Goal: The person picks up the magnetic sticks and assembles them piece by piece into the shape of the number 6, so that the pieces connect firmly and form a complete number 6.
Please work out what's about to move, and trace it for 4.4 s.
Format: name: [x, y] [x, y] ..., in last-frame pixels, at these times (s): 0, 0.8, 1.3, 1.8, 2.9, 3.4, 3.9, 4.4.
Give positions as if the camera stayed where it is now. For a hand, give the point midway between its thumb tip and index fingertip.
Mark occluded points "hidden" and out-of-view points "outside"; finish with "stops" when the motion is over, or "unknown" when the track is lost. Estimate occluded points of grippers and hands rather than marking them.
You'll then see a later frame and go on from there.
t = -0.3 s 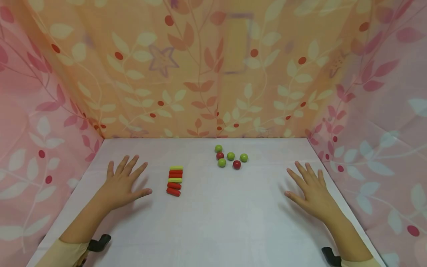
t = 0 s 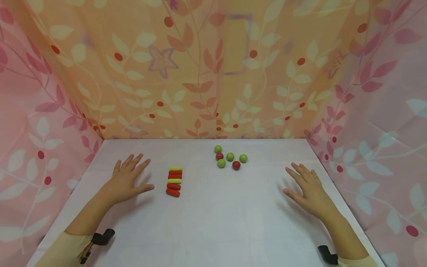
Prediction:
yellow-green magnetic stick: [176, 168] [176, 168] [176, 168] [178, 168] [177, 166] [182, 163] [193, 177] [202, 189]
left hand: [149, 174] [160, 166] [169, 164] [175, 167] [176, 168] [183, 165] [195, 179] [204, 191]
right hand: [286, 181] [278, 176] [271, 172] [260, 168] [239, 164] [236, 164] stops

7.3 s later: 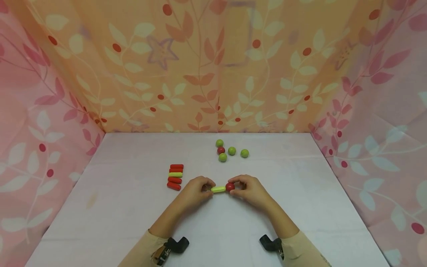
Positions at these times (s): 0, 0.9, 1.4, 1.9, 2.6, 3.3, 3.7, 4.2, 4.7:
green magnetic ball: [223, 157] [223, 157] [223, 157] [223, 157] [224, 157] [217, 157] [208, 169] [209, 185] [211, 185]
left hand: [213, 192] [215, 193] [217, 191] [217, 163] [223, 158] [217, 158] [208, 171] [207, 187] [210, 188]

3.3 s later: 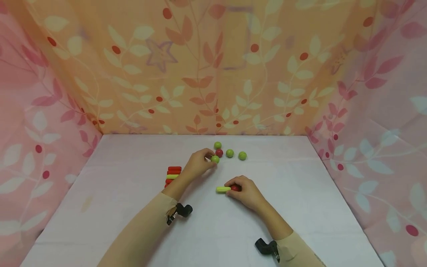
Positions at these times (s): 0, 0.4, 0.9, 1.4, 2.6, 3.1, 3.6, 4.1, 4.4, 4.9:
yellow-green magnetic stick: [223, 190] [223, 189] [224, 189] [224, 189] [223, 189] [223, 189] [223, 188] [223, 182] stops
red magnetic ball: [236, 188] [236, 188] [236, 188] [235, 188] [234, 189] [234, 188] [233, 186] [233, 180] stops
green magnetic ball: [215, 159] [206, 171] [207, 187] [209, 187] [211, 189] [211, 189] [211, 188] [211, 183] [212, 179] [213, 179]
left hand: [215, 161] [206, 173] [205, 189] [208, 190] [210, 191] [210, 191] [180, 170] [170, 167] stops
right hand: [225, 190] [225, 190] [225, 190] [225, 191] [223, 191] [222, 191] [222, 190] [221, 184] stops

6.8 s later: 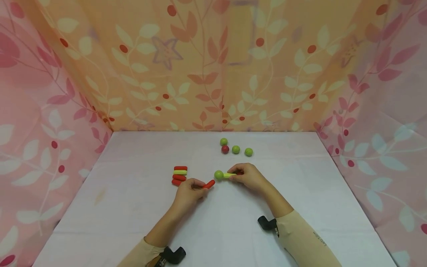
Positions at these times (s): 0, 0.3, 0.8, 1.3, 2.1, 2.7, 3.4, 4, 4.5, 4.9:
red magnetic stick: [209, 185] [210, 184] [214, 185] [217, 186] stops
left hand: [205, 189] [207, 190] [212, 190] [217, 192] stops
right hand: [228, 177] [228, 177] [228, 178] [228, 177] [228, 178] [228, 178] [227, 178] [233, 166] [247, 148] [248, 151]

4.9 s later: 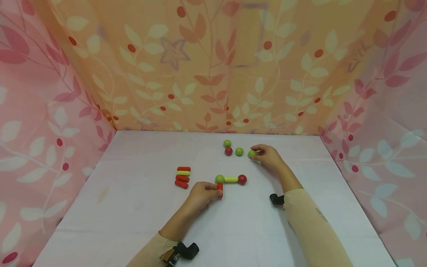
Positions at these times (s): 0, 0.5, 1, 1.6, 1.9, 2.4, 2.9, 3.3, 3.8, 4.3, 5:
green magnetic ball: [252, 154] [252, 155] [244, 167] [228, 189] [225, 196] [223, 200] stops
left hand: [220, 193] [219, 193] [220, 192] [219, 190] [219, 190] [219, 190] [219, 191] [218, 190] [218, 190] [219, 190] [210, 186]
right hand: [251, 153] [251, 154] [243, 168] [227, 190] [225, 198] [221, 201] [220, 201] [223, 198] [226, 190] [221, 190] [221, 189]

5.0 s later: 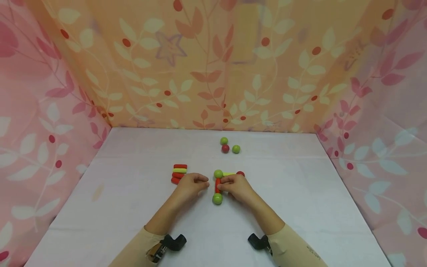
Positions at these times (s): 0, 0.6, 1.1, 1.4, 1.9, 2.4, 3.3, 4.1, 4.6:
green magnetic ball: [218, 199] [218, 196] [218, 195] [218, 194] [216, 193] [216, 193] [216, 192] stops
red magnetic stick: [180, 166] [180, 166] [180, 165] [178, 164] [189, 177] [201, 197] [215, 204] stops
left hand: [207, 183] [175, 163] [176, 166] [174, 165] [185, 181] [198, 203] [214, 210] [215, 205] [217, 206]

